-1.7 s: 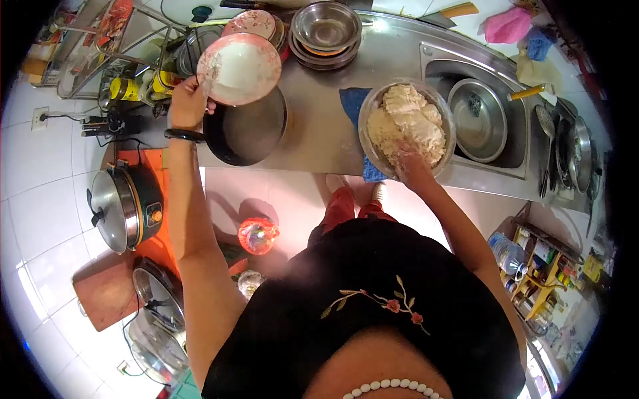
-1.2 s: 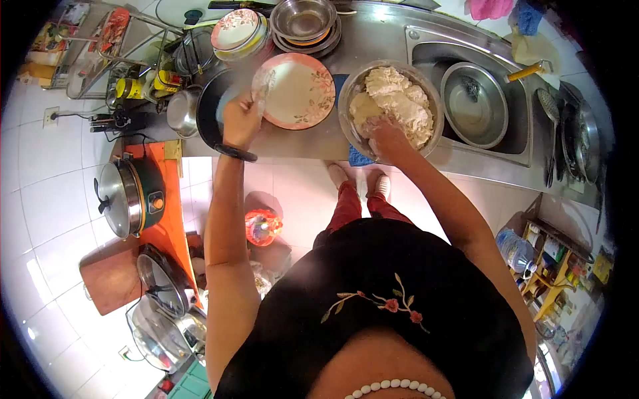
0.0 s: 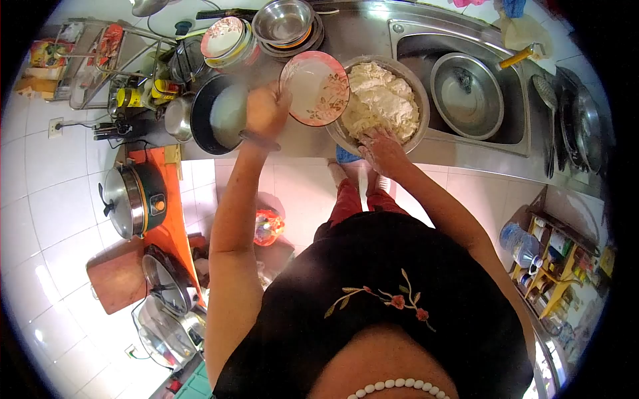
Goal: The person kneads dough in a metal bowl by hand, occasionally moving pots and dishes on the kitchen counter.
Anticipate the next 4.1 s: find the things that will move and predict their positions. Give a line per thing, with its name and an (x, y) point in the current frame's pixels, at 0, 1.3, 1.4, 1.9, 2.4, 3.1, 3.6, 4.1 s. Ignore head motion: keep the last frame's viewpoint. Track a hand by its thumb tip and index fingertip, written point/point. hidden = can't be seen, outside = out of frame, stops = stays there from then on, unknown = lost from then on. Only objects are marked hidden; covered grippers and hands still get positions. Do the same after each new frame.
pink floral bowl: (313, 89) (308, 93) (310, 94) (300, 89) (216, 47) (222, 38) stops
left hand: (288, 91)/(286, 93) (280, 96)/(285, 104) (282, 97)/(284, 104) (270, 96)/(274, 104) (199, 64)/(204, 66) (207, 51)/(211, 55) (187, 66)/(190, 75) (315, 146)/(314, 150)
right hand: (362, 150)/(362, 138) (368, 145)/(363, 134) (367, 144)/(362, 135) (372, 142)/(364, 132) (369, 140)/(363, 130) (367, 138)/(363, 127) (364, 133)/(354, 119) (354, 100)/(348, 91)

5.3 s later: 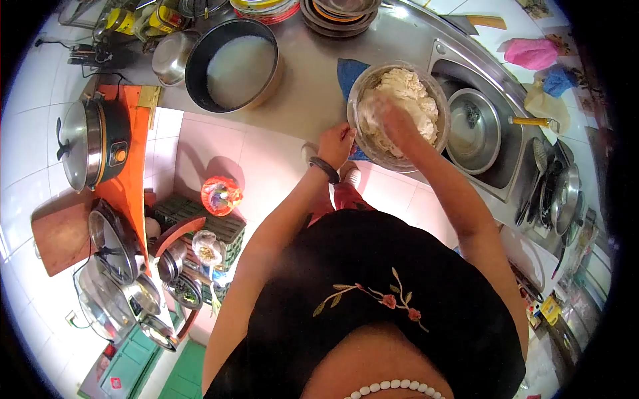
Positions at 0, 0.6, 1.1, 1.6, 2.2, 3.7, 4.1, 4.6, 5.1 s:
right hand: (379, 118)/(373, 108) (400, 149)/(392, 143) (379, 97)/(375, 88) (406, 154)/(399, 149) (408, 140)/(424, 110) (398, 129)/(418, 108) (386, 127)/(421, 103) (422, 118)/(418, 110) (412, 133)/(401, 119)

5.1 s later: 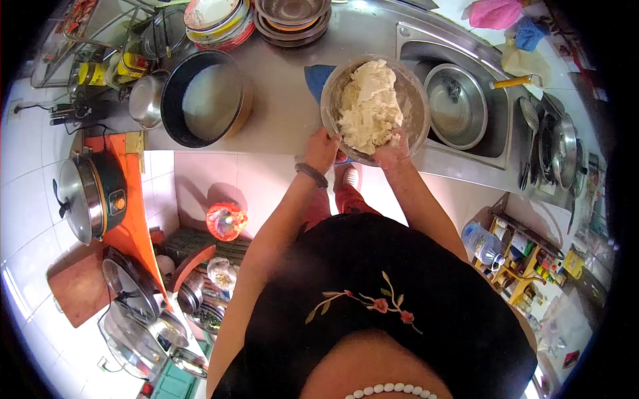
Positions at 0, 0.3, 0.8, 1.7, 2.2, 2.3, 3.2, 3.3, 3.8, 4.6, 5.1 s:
left hand: (337, 135)/(334, 138) (339, 136)/(336, 138) (338, 135)/(339, 135) (332, 124)/(323, 113) (331, 122)/(321, 113) (332, 123)/(319, 113) (333, 123)/(319, 116) (331, 123)/(318, 118) (330, 122)/(316, 116) (328, 123)/(320, 117) (332, 123)/(322, 118)
right hand: (392, 124)/(378, 112) (376, 125)/(378, 113) (398, 107)/(388, 94) (391, 161)/(384, 153) (406, 114)/(397, 107) (414, 129)/(409, 122) (416, 115)/(414, 109) (413, 129)/(407, 125) (414, 124)/(411, 116) (384, 157)/(381, 148) (413, 112)/(415, 109)

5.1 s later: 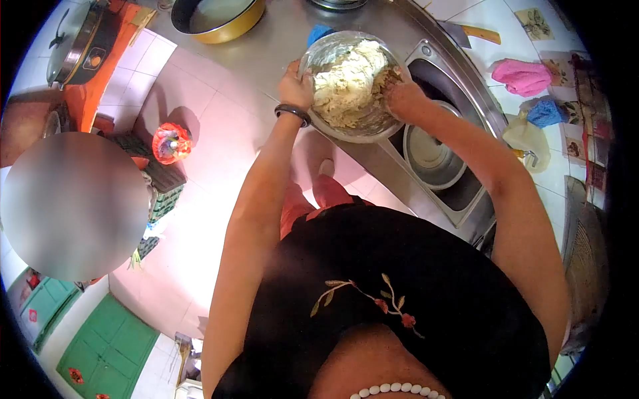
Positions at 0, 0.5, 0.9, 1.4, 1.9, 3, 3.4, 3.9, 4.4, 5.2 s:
right hand: (393, 109)/(396, 108) (356, 129)/(357, 129) (379, 78)/(385, 75) (347, 74)/(367, 52) (386, 84)/(386, 76) (338, 107)/(335, 85) (333, 89)/(323, 77) (367, 78)/(371, 58) (367, 107)/(329, 90) (365, 73)/(375, 82)

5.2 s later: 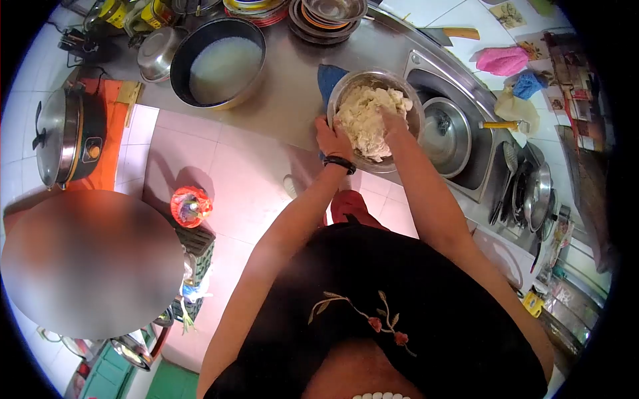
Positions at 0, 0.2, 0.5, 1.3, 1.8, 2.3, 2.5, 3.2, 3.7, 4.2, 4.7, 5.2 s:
left hand: (335, 118)/(327, 116) (334, 119)/(328, 118) (331, 97)/(329, 96) (331, 97)/(329, 102) (331, 96)/(331, 103) (331, 96)/(330, 103) stops
right hand: (377, 103)/(383, 105) (382, 125)/(389, 107) (392, 160)/(357, 134) (357, 111)/(374, 97) (381, 142)/(376, 102) (382, 130)/(350, 113) (375, 122)/(359, 96) (389, 129)/(394, 110) (361, 89)/(356, 92) (366, 123)/(371, 109) (368, 129)/(360, 113) (357, 111)/(354, 89)

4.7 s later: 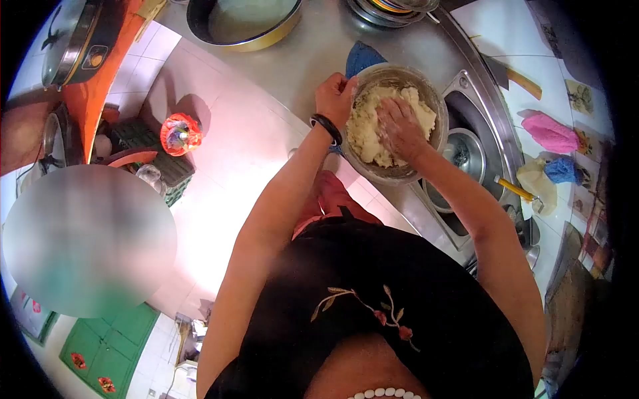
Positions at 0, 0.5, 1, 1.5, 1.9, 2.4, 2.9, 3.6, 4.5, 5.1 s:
lump of dough: (388, 125) (389, 127) (387, 126) (398, 134) (390, 127) (390, 121) (391, 131) (391, 123) (392, 128) (392, 122)
right hand: (380, 131)/(378, 111) (376, 106)/(384, 82) (394, 135)/(395, 94) (426, 141)/(436, 120) (387, 119)/(391, 94) (365, 109)/(369, 85) (392, 148)/(391, 130) (387, 127)/(386, 114) (370, 134)/(376, 119) (365, 105)/(370, 96)

